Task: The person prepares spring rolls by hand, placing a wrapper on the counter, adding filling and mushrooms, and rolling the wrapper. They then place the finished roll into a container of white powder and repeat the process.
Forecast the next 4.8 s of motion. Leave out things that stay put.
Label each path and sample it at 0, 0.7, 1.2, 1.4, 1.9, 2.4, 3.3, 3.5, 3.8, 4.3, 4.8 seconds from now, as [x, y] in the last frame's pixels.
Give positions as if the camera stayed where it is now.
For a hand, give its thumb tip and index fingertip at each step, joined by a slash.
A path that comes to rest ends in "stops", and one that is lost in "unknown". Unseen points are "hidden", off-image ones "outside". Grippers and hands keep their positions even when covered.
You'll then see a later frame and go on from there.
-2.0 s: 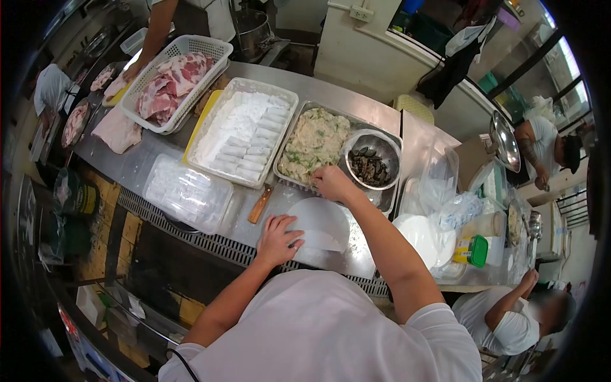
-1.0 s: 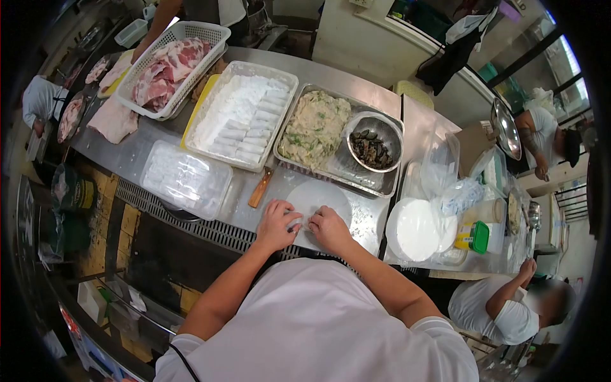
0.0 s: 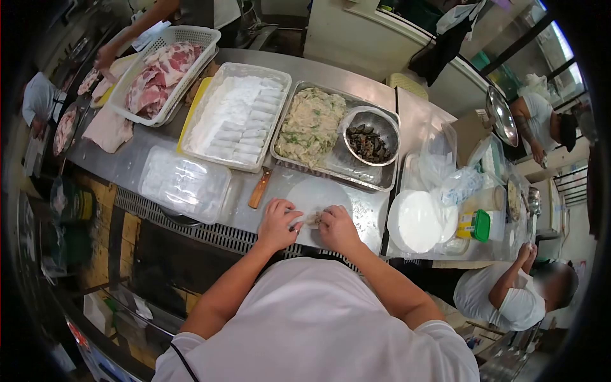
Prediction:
dark mushroom slice: hidden hidden hidden hidden hidden [359, 150] [325, 220] [325, 220] [323, 220] stops
left hand: [298, 225]/[299, 216] [299, 226]/[300, 216] [303, 223]/[305, 212] [303, 223]/[305, 209] [304, 223]/[305, 208] [303, 223]/[304, 210] [298, 209]/[292, 194] [298, 209]/[292, 205] [301, 215]/[292, 215] [294, 229]/[290, 230] [309, 228]/[305, 226]
right hand: [322, 225]/[319, 222] [333, 223]/[330, 219] [367, 174]/[367, 165] [395, 141]/[395, 135] [376, 145]/[378, 142] [362, 153]/[363, 149] [351, 215]/[358, 209] [346, 213]/[351, 211] [349, 217]/[357, 212] [336, 224]/[338, 227] [330, 228]/[333, 227]

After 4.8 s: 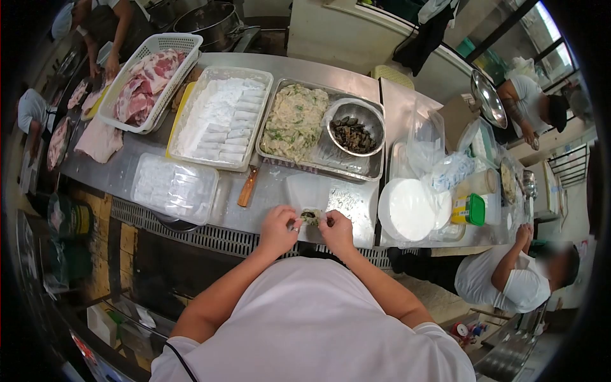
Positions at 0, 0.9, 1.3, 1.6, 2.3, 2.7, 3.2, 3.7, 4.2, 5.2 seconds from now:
round white spring roll wrapper: [308, 204] [304, 206] [305, 209] [304, 220] [307, 214] stops
left hand: [299, 222]/[294, 221] [293, 230]/[299, 202] [295, 238]/[301, 208] [293, 245]/[301, 224] [304, 223]/[303, 220] [298, 226]/[303, 217] [299, 214]/[301, 207] [301, 219]/[305, 205] stops
right hand: [320, 221]/[323, 220] [312, 226]/[310, 223] [310, 231]/[305, 220] [315, 243]/[310, 227] [313, 227]/[312, 221] [311, 231]/[311, 224] [312, 219]/[311, 214] [310, 218]/[309, 203] [312, 180]/[315, 164] [339, 212]/[322, 198]

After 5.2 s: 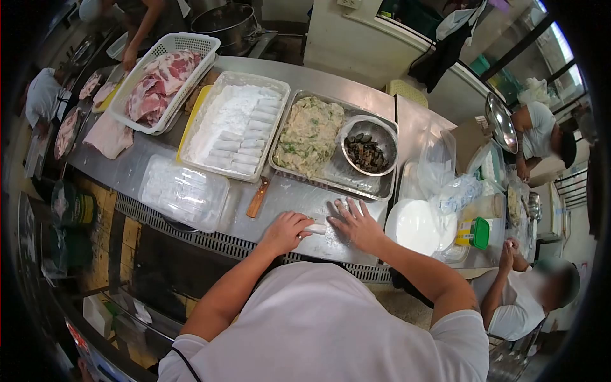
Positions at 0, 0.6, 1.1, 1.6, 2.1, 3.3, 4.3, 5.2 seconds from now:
round white spring roll wrapper: [313, 227] [310, 218] [306, 210] [237, 117] [228, 128] [231, 133] stops
round white spring roll wrapper: hidden hidden hidden hidden hidden [420, 230] [347, 223] [318, 214]
left hand: [309, 235]/[313, 222] [309, 222]/[312, 213] [294, 224]/[288, 208] [294, 224]/[288, 209] [294, 223]/[288, 209] [328, 233]/[331, 221] [324, 238]/[338, 227] [303, 228]/[296, 223]
right hand: [347, 229]/[331, 215] [318, 223]/[317, 210] [309, 219]/[305, 198] [237, 123]/[238, 112] [229, 127]/[223, 126] [391, 241]/[399, 232] [336, 247]/[334, 238] [335, 233]/[339, 222]

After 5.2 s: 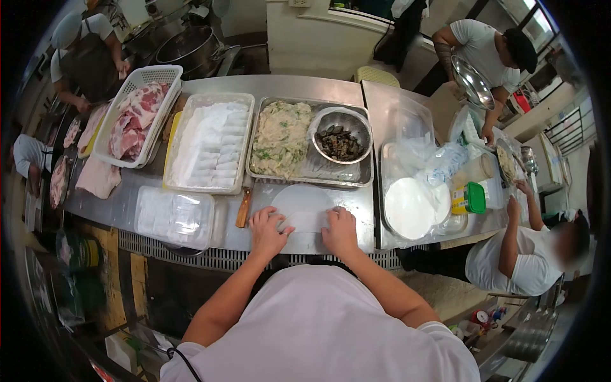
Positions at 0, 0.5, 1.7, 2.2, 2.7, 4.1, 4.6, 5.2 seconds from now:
portion of pale filling with green herbs: hidden hidden hidden hidden [294, 174] [296, 221] stops
right hand: [324, 227]/[326, 216] [308, 251]/[305, 232] [324, 210]/[328, 191] [283, 182]/[280, 177] [296, 176]/[293, 172] [302, 228]/[299, 223] [310, 224]/[308, 222] [319, 198]/[316, 195]

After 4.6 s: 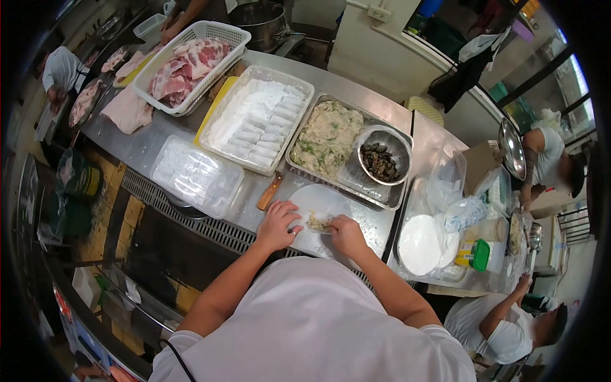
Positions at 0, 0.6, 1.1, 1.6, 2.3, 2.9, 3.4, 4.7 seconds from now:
dark mushroom slice: hidden hidden hidden [380, 149] [321, 224] [322, 225] [322, 228] hidden
left hand: [299, 229]/[298, 219] [298, 226]/[299, 215] [300, 226]/[299, 213] [301, 225]/[300, 213] [300, 226]/[299, 213] [299, 216]/[293, 202] [297, 214]/[289, 215] [315, 243]/[321, 228]
right hand: [330, 228]/[328, 226] [349, 207]/[346, 203] [383, 153]/[381, 143] [382, 154]/[383, 148] [324, 228]/[325, 224] [344, 220]/[344, 215] [341, 225]/[341, 230] [326, 238]/[326, 234]

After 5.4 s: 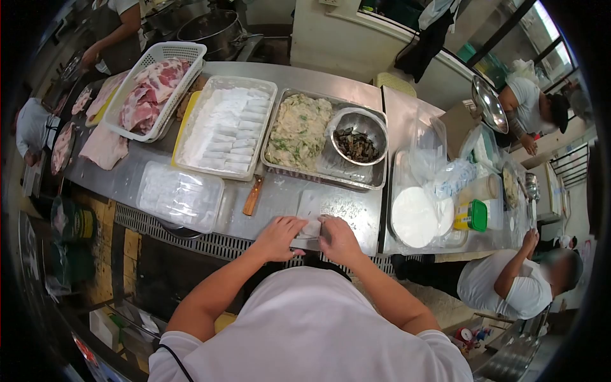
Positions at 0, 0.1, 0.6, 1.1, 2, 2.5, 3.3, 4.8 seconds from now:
round white spring roll wrapper: [309, 220] [309, 224] [308, 225] [308, 222] [311, 220] [310, 220] [310, 221] [297, 190]
left hand: [301, 251]/[307, 222] [299, 255]/[306, 229] [305, 240]/[306, 234] [306, 225]/[308, 218] [305, 228]/[308, 215] [307, 228]/[309, 215] [306, 228]/[308, 217] [286, 217]/[279, 201]
right hand: [321, 240]/[319, 220] [321, 247]/[319, 227] [315, 240]/[315, 235] [314, 238]/[312, 228] [341, 190]/[351, 174] [320, 188]/[320, 177] [324, 215]/[302, 204] [300, 195]/[298, 174]

